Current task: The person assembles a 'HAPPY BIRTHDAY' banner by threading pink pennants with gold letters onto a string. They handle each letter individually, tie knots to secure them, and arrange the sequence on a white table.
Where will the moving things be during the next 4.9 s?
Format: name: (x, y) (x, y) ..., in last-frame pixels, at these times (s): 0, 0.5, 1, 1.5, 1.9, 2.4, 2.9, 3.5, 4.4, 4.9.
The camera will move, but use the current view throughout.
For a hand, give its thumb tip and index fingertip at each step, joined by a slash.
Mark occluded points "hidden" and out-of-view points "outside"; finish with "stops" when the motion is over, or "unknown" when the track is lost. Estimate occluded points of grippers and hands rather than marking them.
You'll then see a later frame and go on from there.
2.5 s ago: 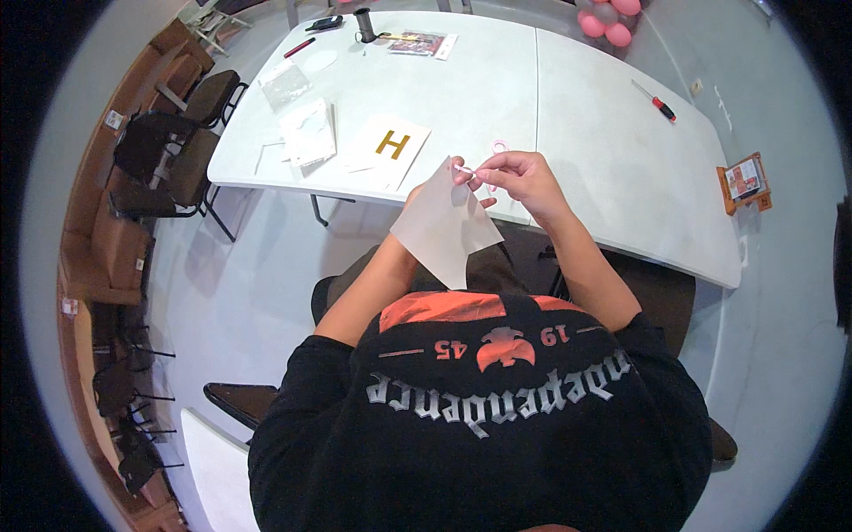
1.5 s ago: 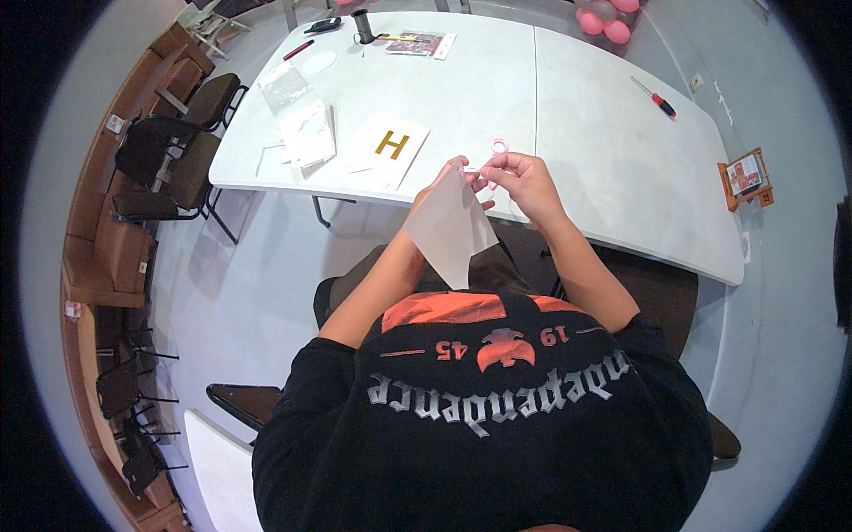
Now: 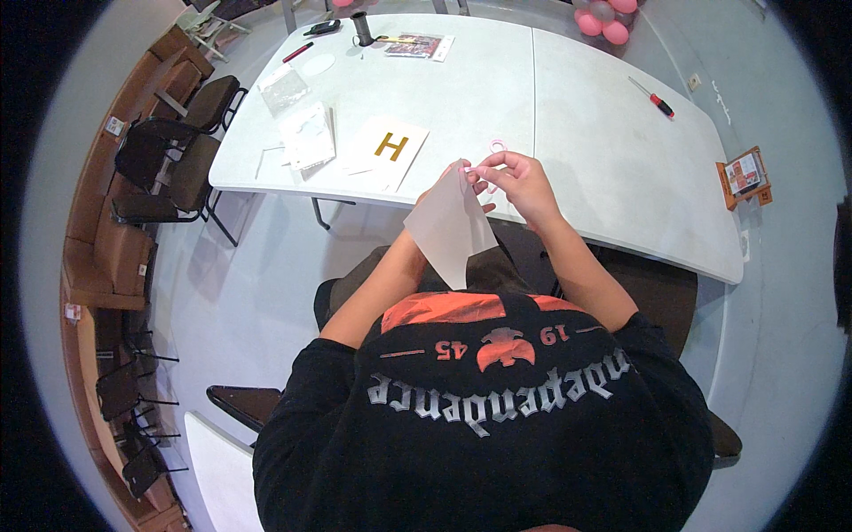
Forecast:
pink pennant with gold H: (450, 226) (461, 226) (460, 225) (462, 225) (476, 225) (491, 225) (486, 202) (485, 234) (467, 251) (462, 252)
thin pink ribbon: (491, 184) (499, 151) (499, 151) (498, 151) (498, 151) (496, 151) (491, 157) (499, 145) (471, 186) (488, 170)
left hand: (455, 169)/(467, 167) (460, 176)/(471, 170) (463, 173)/(474, 168) (461, 174)/(469, 167) (470, 178)/(472, 166) (475, 178)/(465, 149) (469, 172)/(454, 151) (463, 196)/(458, 175) (435, 225)/(437, 210) (499, 210)/(509, 200)
right hand: (480, 169)/(478, 168) (481, 176)/(486, 176) (481, 173)/(486, 176) (479, 176)/(484, 178) (479, 176)/(484, 176) (488, 180)/(484, 168) (503, 164)/(497, 147) (476, 188)/(477, 179) (535, 178)/(537, 170) (523, 189)/(526, 183)

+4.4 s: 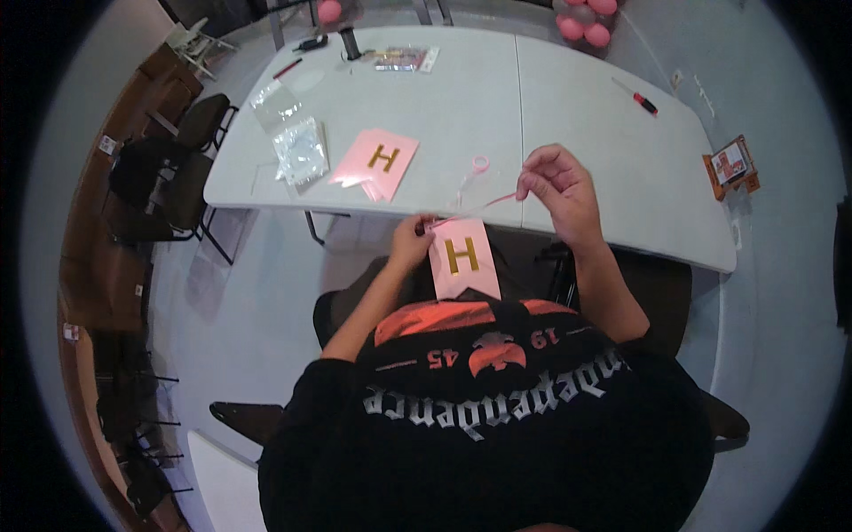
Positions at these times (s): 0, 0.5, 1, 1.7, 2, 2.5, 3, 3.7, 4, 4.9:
pink pennant with gold H: (462, 257) (459, 256) (453, 259) (450, 270) (448, 263) (445, 258) stops
thin pink ribbon: (465, 190) (479, 176) (464, 190) (467, 195) (463, 191) (464, 189) (462, 188) (464, 186) (473, 188) (460, 190)
left hand: (430, 234)/(431, 219) (492, 214)/(501, 203) (440, 228)/(450, 225) (461, 229)/(455, 228) (454, 223)/(448, 227) (453, 220)/(452, 224) (454, 219)/(453, 226) (453, 208)/(458, 211) (451, 202)/(463, 217) (460, 208)/(461, 212)
right hand: (525, 179)/(526, 172) (514, 192)/(516, 186) (473, 234)/(475, 231) (473, 227)/(462, 228) (471, 224)/(468, 218) (464, 224)/(462, 217) (505, 184)/(507, 185) (452, 235)/(457, 209) (456, 232)/(457, 215) (486, 226)/(485, 222)

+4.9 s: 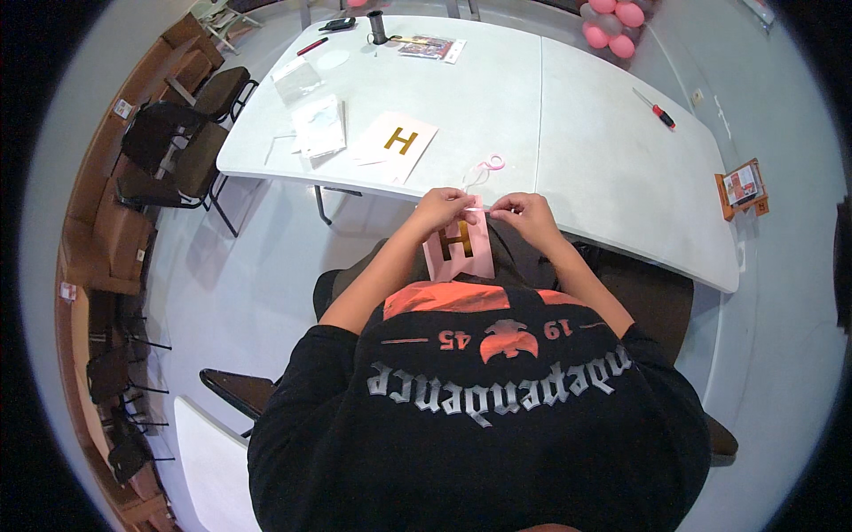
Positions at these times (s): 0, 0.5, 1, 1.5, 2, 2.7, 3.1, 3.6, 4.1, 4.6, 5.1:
thin pink ribbon: (474, 178) (476, 178) (477, 175) (475, 176) (475, 177) (477, 177) (477, 177) (477, 180) (523, 201) (529, 221) (538, 222)
left hand: (473, 196)/(473, 201) (477, 211)/(476, 197) (475, 212)/(474, 194) (467, 210)/(463, 207) (471, 210)/(462, 207) (468, 210)/(462, 208) (469, 210)/(462, 205) (463, 209)/(467, 205) (461, 206)/(461, 208) (456, 181)/(460, 174) (420, 158)/(385, 132)
right hand: (497, 216)/(496, 212) (486, 207)/(489, 194) (487, 211)/(483, 203) (484, 211)/(481, 204) (482, 213)/(480, 207) (482, 211)/(476, 206) (481, 210)/(473, 210) (499, 198)/(491, 199) (661, 182)/(654, 181) (704, 205)/(699, 203) (710, 192)/(706, 192)

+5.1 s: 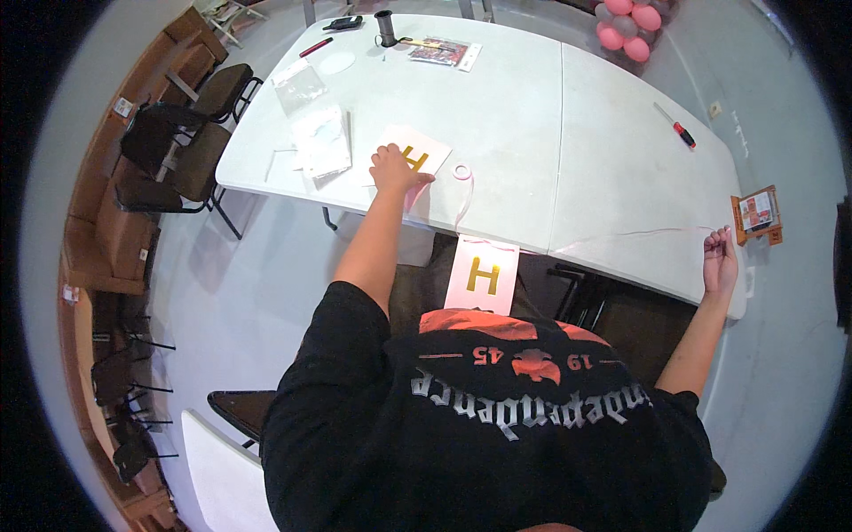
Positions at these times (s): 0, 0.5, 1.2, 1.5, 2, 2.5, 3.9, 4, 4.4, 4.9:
thin pink ribbon: (552, 250) (544, 246) (530, 254) (529, 256) (528, 254) stops
pink pennant with gold H: (413, 160) (396, 137) (492, 112) (505, 135) stops
pink pennant with gold B: hidden (414, 157) (414, 157) (413, 151) (420, 150) (511, 134) (569, 180) stops
pink pennant with gold A: hidden hidden hidden hidden hidden (408, 161) (404, 165) (403, 167) (397, 166) (371, 113)
left hand: (431, 178)/(393, 147) (413, 150)/(369, 122) (508, 126)/(457, 91) (430, 181)/(378, 148) (419, 176)/(383, 134) (480, 128)/(462, 120) (382, 160)/(376, 152) (379, 163)/(372, 155) (375, 163)/(365, 155) (335, 121)/(330, 117)
right hand: (730, 232)/(726, 231) (708, 230)/(703, 230) (641, 227)/(640, 227) stops

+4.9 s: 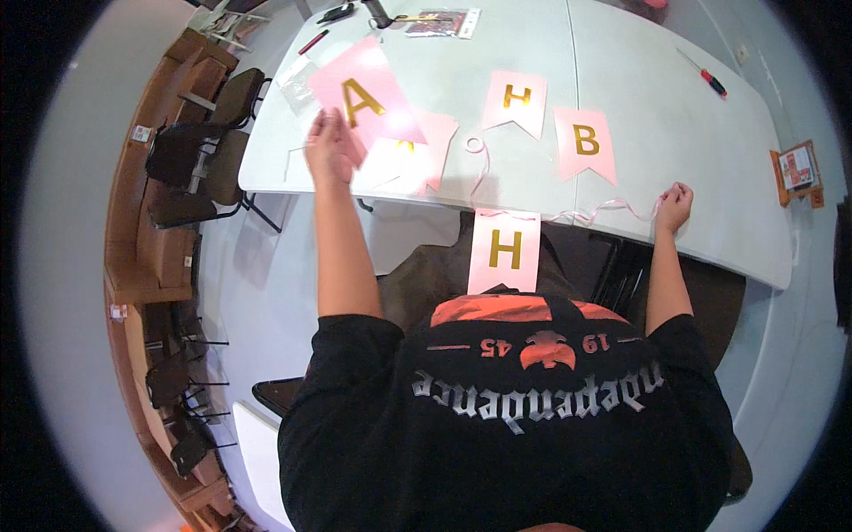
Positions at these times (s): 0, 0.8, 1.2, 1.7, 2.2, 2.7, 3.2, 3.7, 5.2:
thin pink ribbon: (559, 215) (473, 190) (472, 192) (466, 228) (458, 234) (484, 210) (478, 218) (468, 229) (467, 185)
pink pennant with gold A: (362, 102) (543, 239) (554, 236) (585, 224) (616, 271) (539, 315) (550, 325) (524, 297) (514, 277)
left hand: (333, 115)/(329, 112) (527, 216)/(542, 205) (520, 227)/(529, 230) (446, 195)/(454, 179) (422, 206)/(424, 186) (475, 203)/(476, 188) (472, 200)/(477, 183) (467, 181)/(480, 171) (491, 218)/(496, 208)
right hand: (675, 184)/(674, 185) (578, 208)/(561, 205) (584, 207)/(565, 197) (612, 192)/(599, 158) (617, 169)/(600, 146) (503, 196)/(492, 179) (501, 209)/(489, 194) (507, 175)/(501, 182) (524, 205)/(528, 192)

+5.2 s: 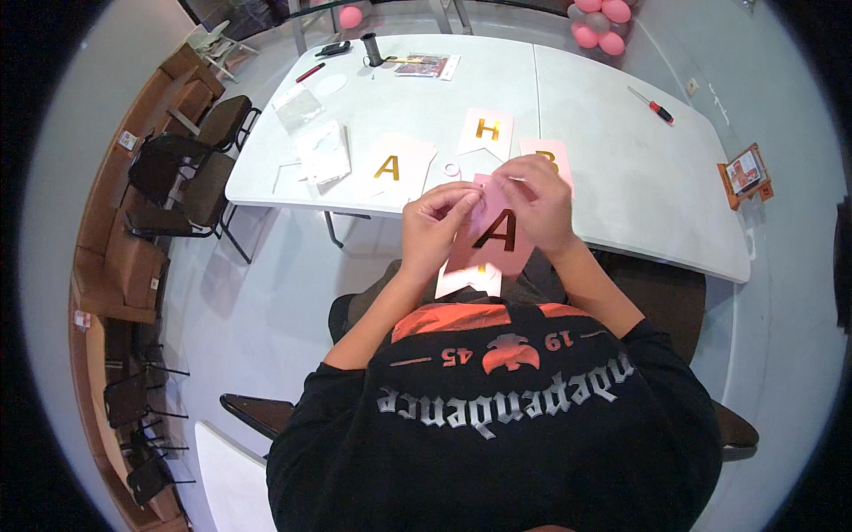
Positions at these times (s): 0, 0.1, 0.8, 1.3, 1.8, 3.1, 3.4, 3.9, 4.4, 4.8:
thin pink ribbon: (454, 173) (460, 217) (450, 205) (437, 204) (446, 206) (451, 211) (462, 221) (464, 226) stops
pink pennant with gold A: (497, 230) (498, 228) (483, 221) (475, 215) (481, 224) (488, 214) (518, 215) (524, 215) stops
left hand: (473, 199)/(476, 193) (468, 194)/(473, 190) (440, 185)/(444, 181) (429, 184)/(432, 178) (433, 186)/(438, 182) (438, 189)/(441, 184) (452, 192)/(459, 187) (461, 202)/(467, 198) stops
right hand: (500, 185)/(502, 174) (519, 167)/(521, 158) (541, 169)/(543, 168) (521, 163)/(511, 167) (519, 165)/(497, 171) (511, 176)/(505, 171) (525, 164)/(512, 150) (527, 163)/(517, 138) stops

